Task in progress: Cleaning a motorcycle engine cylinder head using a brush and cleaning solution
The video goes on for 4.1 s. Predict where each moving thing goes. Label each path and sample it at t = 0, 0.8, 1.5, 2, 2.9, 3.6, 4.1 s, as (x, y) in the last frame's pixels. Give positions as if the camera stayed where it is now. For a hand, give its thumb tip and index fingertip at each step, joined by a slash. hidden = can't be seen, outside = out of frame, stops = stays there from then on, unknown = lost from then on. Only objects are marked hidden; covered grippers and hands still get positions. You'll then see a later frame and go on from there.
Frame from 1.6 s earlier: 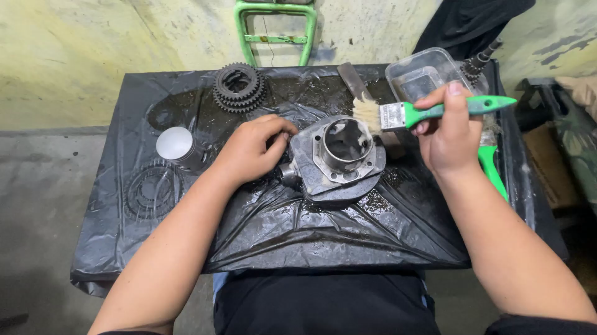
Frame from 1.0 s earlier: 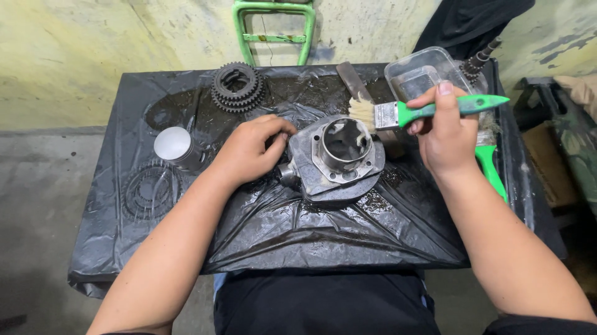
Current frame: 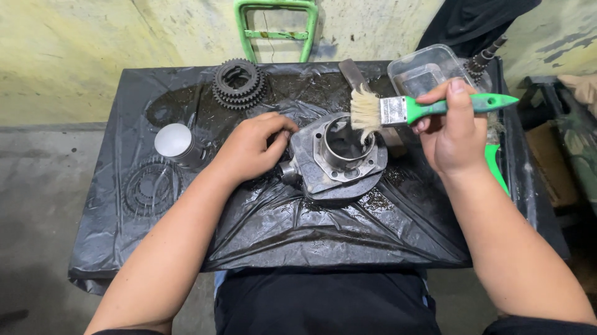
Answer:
green-handled brush with pale bristles: (424, 108) (426, 108) (424, 110) (426, 108) (439, 119) (426, 109) (429, 114)
right hand: (455, 84)/(427, 104) (455, 80)/(422, 104) (456, 78)/(418, 102) (461, 78)/(421, 102) (461, 81)/(438, 114) (446, 84)/(422, 105) (448, 88)/(422, 110)

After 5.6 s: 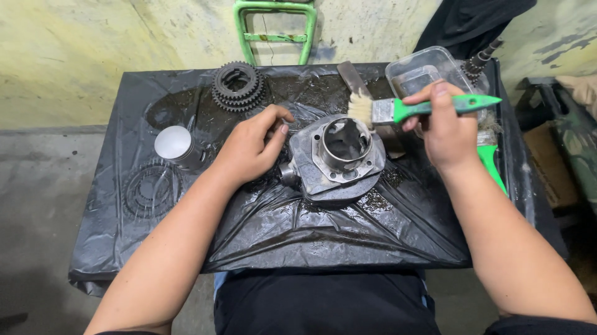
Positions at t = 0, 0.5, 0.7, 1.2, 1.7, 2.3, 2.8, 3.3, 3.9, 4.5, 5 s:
green-handled brush with pale bristles: (415, 109) (416, 111) (433, 118) (433, 120) (435, 120) (440, 125) (451, 107) (456, 90) (464, 84) (466, 99) (466, 99)
left hand: (283, 129)/(292, 121) (286, 131)/(291, 126) (283, 131)/(288, 127) (282, 134)/(287, 130) (282, 133)/(289, 129) (280, 128)/(288, 123) (275, 125)/(279, 125) (267, 123)/(273, 122) (257, 113)/(267, 109) (275, 119)/(258, 137) (280, 131)/(289, 122)
right hand: (436, 81)/(406, 103) (432, 83)/(407, 105) (456, 79)/(430, 114) (452, 83)/(430, 118) (457, 83)/(434, 117) (462, 86)/(439, 124) (481, 75)/(451, 101) (471, 62)/(472, 78) (476, 56)/(481, 65) (533, 48)/(548, 36) (539, 47)/(557, 32)

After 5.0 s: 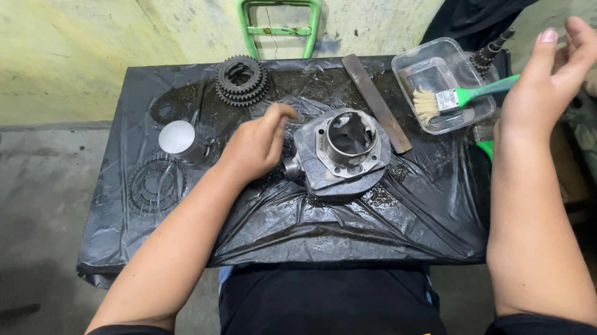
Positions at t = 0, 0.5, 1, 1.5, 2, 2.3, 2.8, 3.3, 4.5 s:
left hand: (284, 125)/(292, 116) (251, 92)/(263, 85) (282, 141)/(283, 128) (295, 164)/(289, 157) (276, 171)/(284, 164) (290, 180)/(287, 161) (288, 184)/(285, 159) (286, 158)/(284, 137) (293, 122)/(281, 152)
right hand: (551, 37)/(571, 22) (495, 52)/(521, 25) (392, 124)/(385, 125) (393, 134)/(383, 145) (382, 133)/(377, 141) (385, 134)/(379, 136) (381, 134)/(373, 128) (386, 133)/(380, 131) (389, 129)/(393, 154)

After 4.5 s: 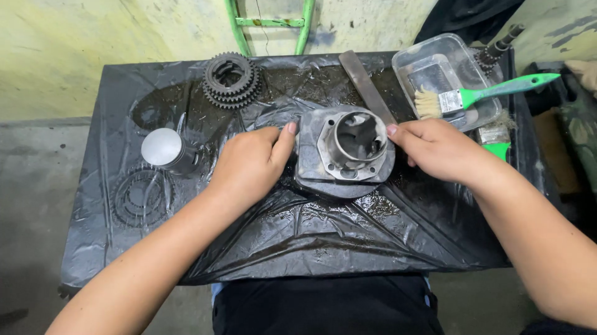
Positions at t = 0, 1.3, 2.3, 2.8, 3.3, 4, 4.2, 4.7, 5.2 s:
finned metal engine cylinder: (344, 152) (349, 141) (333, 118) (337, 124) (346, 133) (353, 147) (354, 150) (352, 154) (343, 146)
left hand: (290, 128)/(277, 157) (297, 95)/(296, 117) (295, 57)/(288, 77) (306, 66)/(296, 78) (323, 80)/(309, 87) (342, 103)/(323, 99) (343, 108)/(326, 102) (339, 116)/(321, 108) (328, 140)/(299, 140)
right hand: (392, 131)/(396, 156) (398, 132)/(393, 160) (369, 78)/(358, 75) (335, 91)/(329, 79) (351, 111)/(334, 88) (360, 140)/(350, 95) (360, 144)/(350, 100) (363, 154)/(330, 99) (347, 169)/(325, 115)

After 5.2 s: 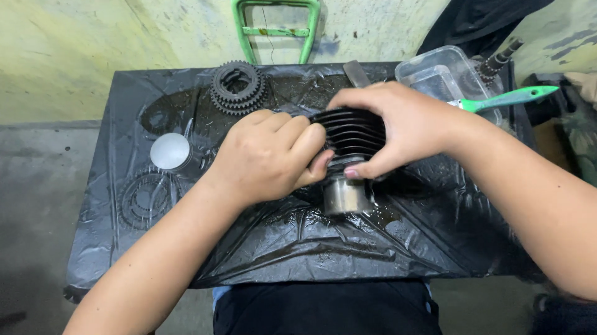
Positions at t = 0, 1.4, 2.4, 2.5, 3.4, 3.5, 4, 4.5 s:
left hand: (333, 148)/(305, 147) (333, 220)/(295, 223) (280, 180)/(278, 162) (280, 183)/(280, 164) (273, 173)/(287, 161) (269, 169)/(289, 162) (302, 231)/(314, 200) (300, 167)/(302, 179)
right hand: (351, 176)/(330, 123) (340, 234)/(338, 172) (416, 145)/(411, 133) (415, 150)/(412, 146) (420, 158)/(404, 141) (419, 159)/(405, 142) (403, 100)/(373, 109) (378, 132)/(376, 96)

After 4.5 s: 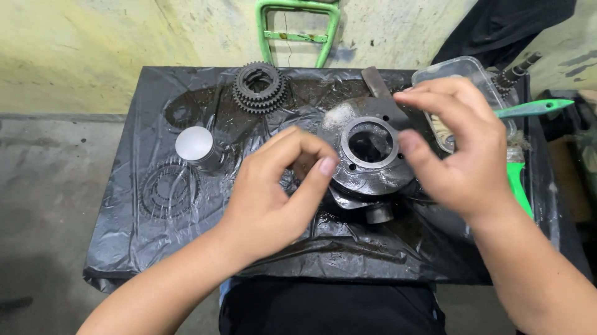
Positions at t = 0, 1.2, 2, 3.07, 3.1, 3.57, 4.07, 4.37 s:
green-handled brush with dark dirty bristles: (515, 172) hidden hidden (510, 174) (510, 173) (545, 164) outside (472, 155)
left hand: (328, 159)/(328, 172) (357, 200)/(357, 175) (320, 185)/(319, 175) (304, 187)/(296, 185) (300, 186)/(293, 185) (280, 190)/(277, 191) (278, 186)/(274, 188) (272, 166)/(274, 170)
right hand: (402, 132)/(400, 99) (414, 134)/(414, 131) (438, 118)/(436, 106) (499, 189)/(527, 187) (502, 192)/(526, 188) (555, 189)/(562, 168) outside (495, 185)/(496, 158)

